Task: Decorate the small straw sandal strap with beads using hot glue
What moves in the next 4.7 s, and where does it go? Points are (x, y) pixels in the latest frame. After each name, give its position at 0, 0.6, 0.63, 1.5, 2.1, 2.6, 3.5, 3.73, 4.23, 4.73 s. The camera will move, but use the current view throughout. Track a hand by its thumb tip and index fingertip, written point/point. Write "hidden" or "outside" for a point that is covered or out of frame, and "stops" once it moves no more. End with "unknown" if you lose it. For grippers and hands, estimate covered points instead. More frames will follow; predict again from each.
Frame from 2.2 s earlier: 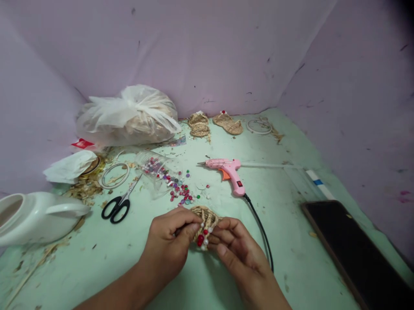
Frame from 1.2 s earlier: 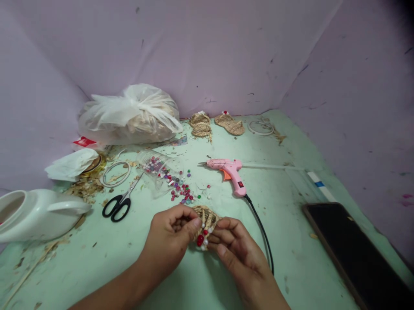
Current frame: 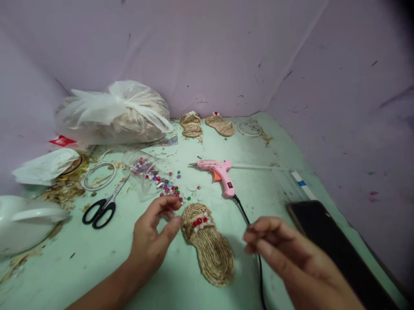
small white bead: hidden (187, 197) (187, 197) (185, 192) (184, 188) (183, 185) (180, 186) (181, 188) (178, 188) (177, 186)
left hand: (178, 217)/(175, 204) (156, 207)/(158, 207) (156, 206)/(158, 206) (161, 204)/(164, 204) (163, 204)/(167, 205) (174, 196)/(176, 195) (182, 189)/(181, 191) (183, 190)/(181, 194) (182, 187)/(179, 198) (181, 188)/(180, 193)
right hand: (259, 245)/(254, 233) (220, 178)/(217, 180) (218, 180)/(215, 183) (197, 195)/(191, 200) (191, 188)/(187, 192) (180, 184)/(188, 191) (182, 185)/(185, 184) (184, 190)/(175, 189) (183, 188)/(177, 190) (200, 176)/(195, 173)

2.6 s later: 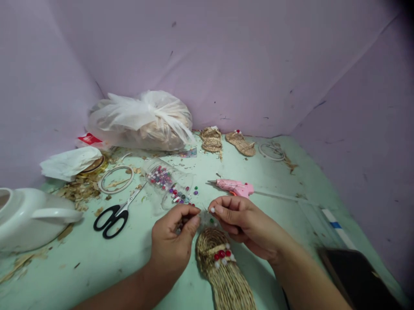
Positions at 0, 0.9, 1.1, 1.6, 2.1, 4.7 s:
small white bead: (213, 209) (210, 211) (212, 214) (210, 214) (207, 210) (202, 223)
left hand: (196, 217)/(198, 216) (209, 213)/(207, 214) (213, 217)/(207, 218) (212, 213)/(206, 224) (210, 213)/(206, 216) (202, 225)/(201, 230)
right hand: (210, 208)/(213, 215) (211, 209)/(213, 207) (212, 216)/(205, 213) (212, 213)/(207, 215) (228, 200)/(222, 195) unknown

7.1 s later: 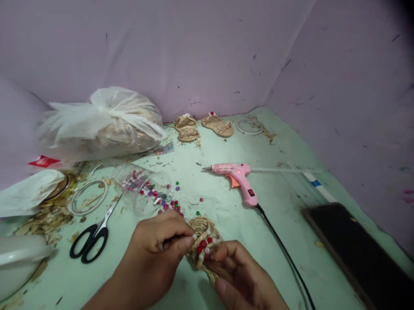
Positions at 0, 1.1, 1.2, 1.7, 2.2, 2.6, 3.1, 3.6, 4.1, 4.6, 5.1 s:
small straw sandal with red and white beaded strap: hidden (206, 250) (206, 250) (206, 249) (206, 249) (206, 250) (206, 250) (207, 251) (220, 253) stops
left hand: (193, 235)/(194, 247) (192, 240)/(197, 255) (192, 240)/(198, 255) (189, 239)/(195, 252) (189, 237)/(195, 250) (189, 238)/(193, 253) (180, 226)/(189, 228) (180, 224)/(188, 233) (174, 238)/(185, 248) (78, 205)/(88, 206) (71, 208)/(76, 208)

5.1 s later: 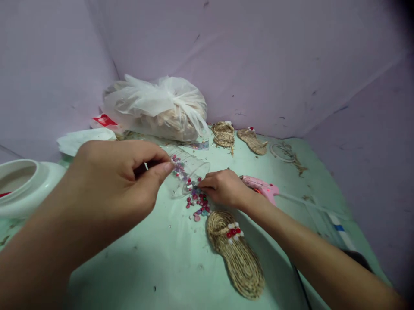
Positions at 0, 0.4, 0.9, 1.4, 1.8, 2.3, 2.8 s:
small white bead: hidden (209, 182) (254, 234) (248, 237) (247, 240) (244, 237) (223, 206)
left hand: (168, 167)/(165, 168) (186, 177)/(185, 184) (235, 228)/(243, 240) (239, 234)/(250, 245) (241, 238)/(250, 257) (238, 232)/(241, 248) (222, 207)/(220, 214)

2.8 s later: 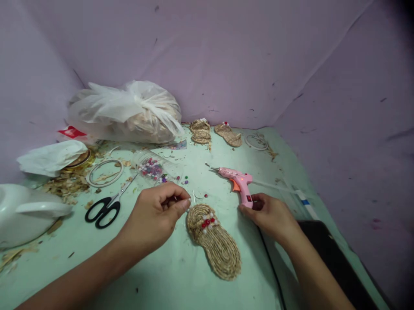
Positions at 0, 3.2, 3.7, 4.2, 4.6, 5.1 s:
small white bead: (190, 200) hidden hidden hidden hidden (197, 220)
left hand: (189, 201)/(188, 208) (182, 203)/(188, 208) (182, 204)/(188, 208) (182, 203)/(187, 209) (186, 210)/(190, 215) (191, 218)/(193, 228)

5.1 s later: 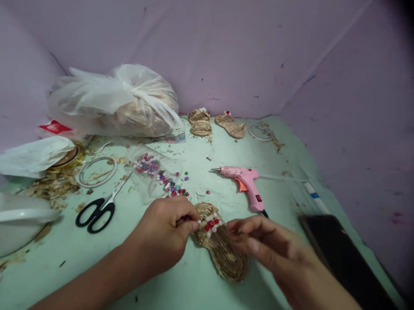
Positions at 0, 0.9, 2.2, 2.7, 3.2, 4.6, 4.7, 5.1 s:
small straw sandal with red and white beaded strap: (221, 242) (212, 227) (220, 224) (216, 229) (214, 227) (212, 229) (215, 230) (218, 229)
small white bead: (199, 222) (200, 218) (212, 242) hidden hidden hidden hidden hidden
left hand: (193, 220)/(196, 231) (200, 218)/(199, 224) (214, 242)/(202, 248) (194, 224)/(196, 236) (194, 224)/(199, 235) (193, 222)/(197, 232) (193, 222)/(197, 227) (201, 234)/(207, 220)
right hand: (243, 232)/(241, 228) (225, 253)/(225, 247) (223, 245)/(218, 247) (219, 244)/(210, 241) (214, 243)/(208, 236) (217, 251)/(208, 234) (218, 250)/(210, 231) (232, 267)/(214, 241)

